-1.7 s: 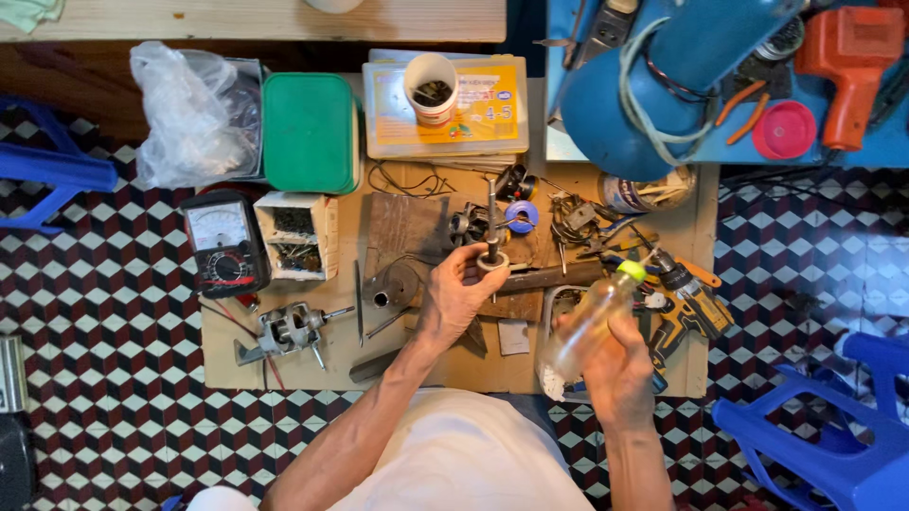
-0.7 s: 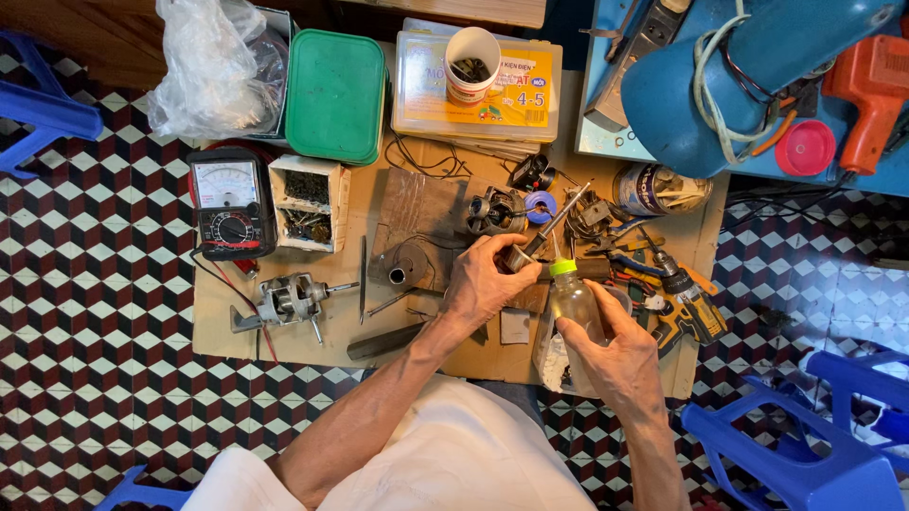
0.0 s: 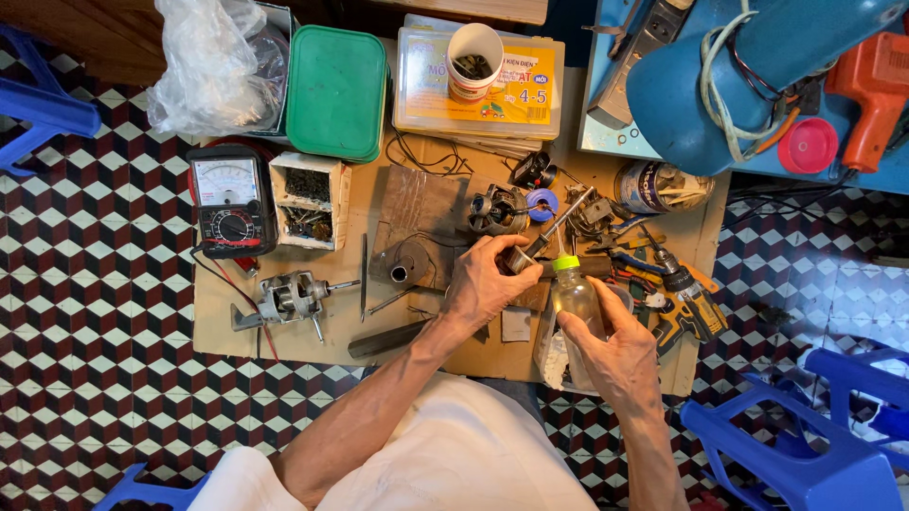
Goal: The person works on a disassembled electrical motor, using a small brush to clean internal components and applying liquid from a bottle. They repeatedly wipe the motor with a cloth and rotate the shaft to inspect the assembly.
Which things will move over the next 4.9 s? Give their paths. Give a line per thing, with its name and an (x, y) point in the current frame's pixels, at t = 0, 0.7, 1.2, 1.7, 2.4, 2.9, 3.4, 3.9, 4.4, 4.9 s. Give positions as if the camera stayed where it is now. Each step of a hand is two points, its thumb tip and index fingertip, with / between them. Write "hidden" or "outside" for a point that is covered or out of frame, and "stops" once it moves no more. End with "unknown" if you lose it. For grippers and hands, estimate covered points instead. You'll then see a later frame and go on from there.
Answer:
clear oil bottle with green cap: (577, 309) (572, 313) (607, 310) (844, 157) (822, 114) (794, 136) stops
metal rotor with shaft: (521, 257) (519, 254) (518, 249) (507, 258) (512, 258) (519, 258) (578, 271) (605, 324) (622, 325) (629, 332)
left hand: (539, 271)/(522, 241) (538, 270)/(522, 240) (532, 264)/(518, 236) (520, 269)/(503, 244) (524, 268)/(506, 250) (537, 256)/(527, 254) (554, 265)/(518, 252) (511, 225)/(449, 200) (477, 202)/(488, 210) (438, 206)/(499, 214)
right hand: (561, 318)/(586, 279) (556, 325)/(579, 284) (589, 318)/(615, 283) (787, 156)/(841, 146) (751, 123)/(816, 103) (603, 279)/(626, 250) (572, 290)/(584, 266) (610, 343)/(617, 320) (635, 345)/(632, 319) (649, 349)/(639, 320)

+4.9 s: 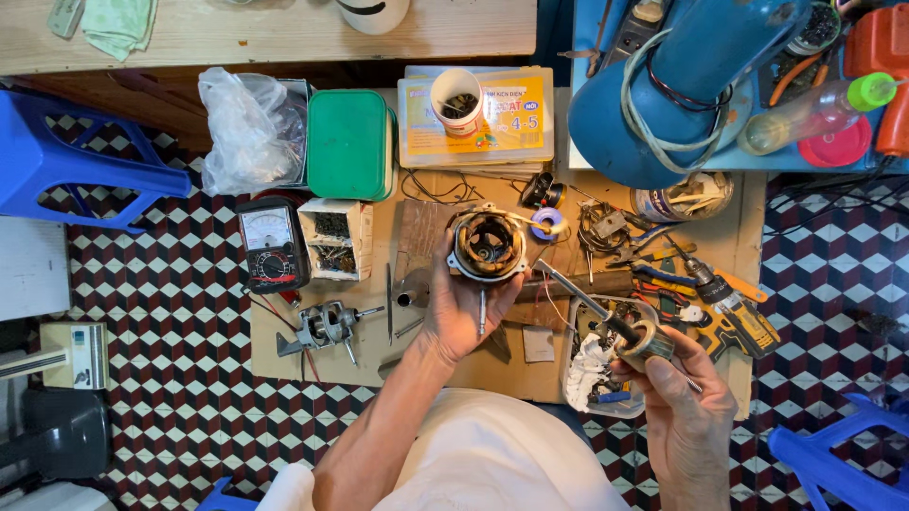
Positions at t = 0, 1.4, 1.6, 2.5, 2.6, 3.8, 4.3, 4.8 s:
metal rotor with shaft: (642, 341) (558, 288) (550, 290) (540, 291) (537, 290) (521, 274) (541, 242) (526, 241)
motor stator housing with copper windings: (487, 244) (500, 261) (505, 262) (523, 288) (519, 287) (514, 274) (536, 242) (534, 234)
left hand: (443, 231)/(503, 232) (457, 253)/(498, 243) (471, 258)/(502, 250) (495, 273)/(526, 269) (491, 271)/(523, 268) (482, 260)/(531, 267) (502, 232)/(540, 240) (493, 227)/(543, 232)
right hand: (660, 358)/(657, 328) (544, 309)/(574, 275) (545, 316)/(569, 270) (576, 305)/(582, 296) (571, 316)/(584, 305) (536, 274)/(536, 247) (560, 243)/(566, 223) (578, 222)/(573, 211)

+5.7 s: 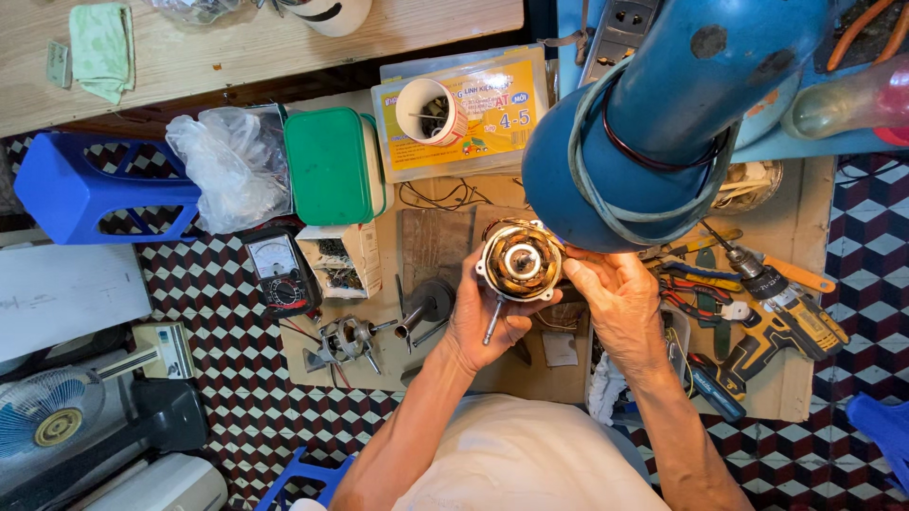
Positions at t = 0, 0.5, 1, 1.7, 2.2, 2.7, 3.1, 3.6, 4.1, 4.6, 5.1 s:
left hand: (480, 244)/(537, 245) (489, 247)/(533, 255) (489, 246)/(534, 252) (488, 243)/(531, 253) (477, 251)/(521, 245) stops
right hand: (570, 265)/(573, 231) (542, 270)/(548, 254) (547, 268)/(555, 255) (548, 269)/(555, 256) (539, 263)/(546, 247) (536, 264)/(543, 245) (545, 263)/(549, 249) (566, 255)/(565, 242) (559, 259)/(560, 248) (540, 262)/(545, 248) (539, 264)/(545, 250)

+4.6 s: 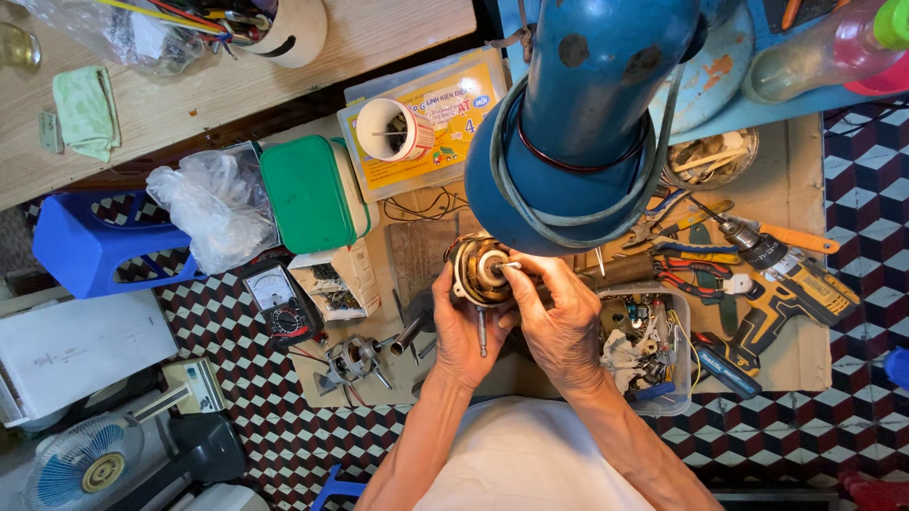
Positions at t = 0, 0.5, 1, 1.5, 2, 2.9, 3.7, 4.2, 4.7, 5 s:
metal rotor with shaft: (493, 265) (495, 267) (493, 267) (492, 270) (493, 269) (492, 268) (489, 290) (484, 332) (497, 361) (507, 357)
motor stator housing with copper windings: (483, 270) (484, 271) (482, 271) (481, 272) (482, 272) (484, 271) (485, 283) (480, 318) (490, 349) (496, 354)
left hand: (446, 261)/(494, 252) (447, 264)/(491, 255) (445, 264)/(491, 257) (446, 263)/(491, 258) (447, 263)/(492, 257) (449, 264)/(493, 257) (444, 276)/(482, 274) (438, 315)/(478, 305) (451, 341)/(486, 329) (464, 355)/(497, 332)
right hand: (510, 273)/(515, 258) (509, 275)/(514, 260) (508, 274)/(513, 259) (507, 276)/(512, 260) (506, 277)/(510, 262) (505, 275)/(511, 261) (501, 299)/(515, 302) (489, 353)/(505, 348) (505, 383)/(540, 396) (537, 363)/(557, 399)

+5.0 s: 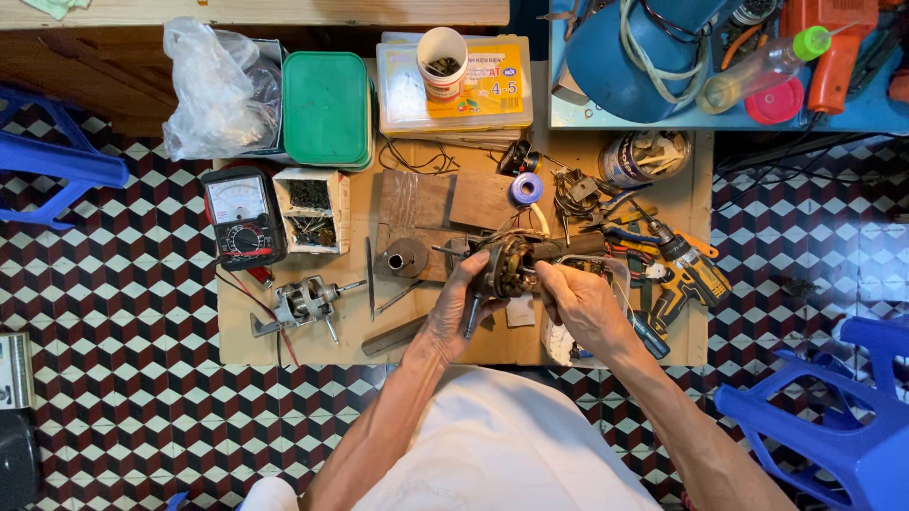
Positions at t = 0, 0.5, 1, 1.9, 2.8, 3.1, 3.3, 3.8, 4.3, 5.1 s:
metal rotor with shaft: (514, 267) (516, 262) (528, 244) (520, 243) (429, 252) (359, 223) (334, 217) (405, 223) (450, 221) (471, 236)
motor stator housing with copper windings: (504, 265) (525, 263) (540, 250) (513, 240) (425, 253) (359, 223) (333, 215) (402, 225) (446, 222) (469, 236)
left hand: (481, 257)/(500, 254) (523, 273)/(508, 241) (559, 268)/(514, 220) (487, 224)/(511, 230) (375, 238)/(434, 226) (305, 223)/(384, 200) (276, 220)/(369, 191) (354, 212)/(420, 200) (400, 207)/(463, 198) (426, 227)/(476, 209)
right hand: (544, 266)/(551, 306) (567, 283)/(560, 286) (585, 264)/(571, 282) (542, 249)/(543, 252) (601, 185)/(612, 171) (597, 264)/(602, 252) (588, 278)/(592, 266) (599, 236)/(598, 225) (716, 164)/(707, 159) (752, 91)/(758, 84)

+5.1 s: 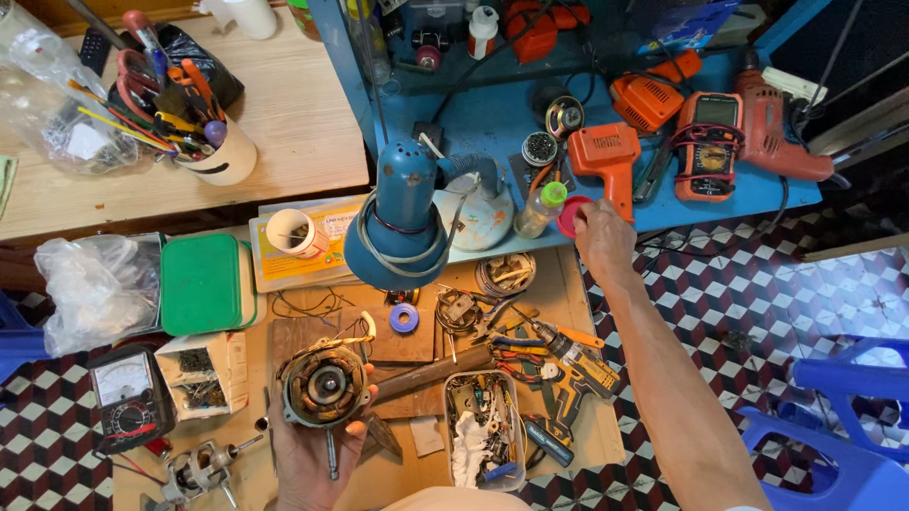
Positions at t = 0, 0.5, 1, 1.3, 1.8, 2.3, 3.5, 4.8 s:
metal rotor with shaft: (327, 383) (328, 384) (329, 383) (334, 384) (334, 388) (331, 385) (330, 391) (383, 354)
motor stator housing with copper windings: (324, 383) (326, 385) (326, 383) (330, 386) (330, 390) (327, 388) (328, 391) (377, 353)
left hand: (274, 382)/(333, 355) (275, 384)/(334, 358) (278, 382)/(332, 356) (281, 384)/(335, 358) (285, 388)/(337, 361) (283, 387)/(334, 362) (282, 394)/(331, 366) (347, 349)/(376, 348)
right hand: (578, 220)/(583, 214) (589, 215)/(593, 208) (577, 260)/(575, 216) (592, 234)/(597, 193) (592, 214)/(599, 202) (590, 209)/(591, 204) (582, 202)/(586, 196) (413, 348)/(410, 339)

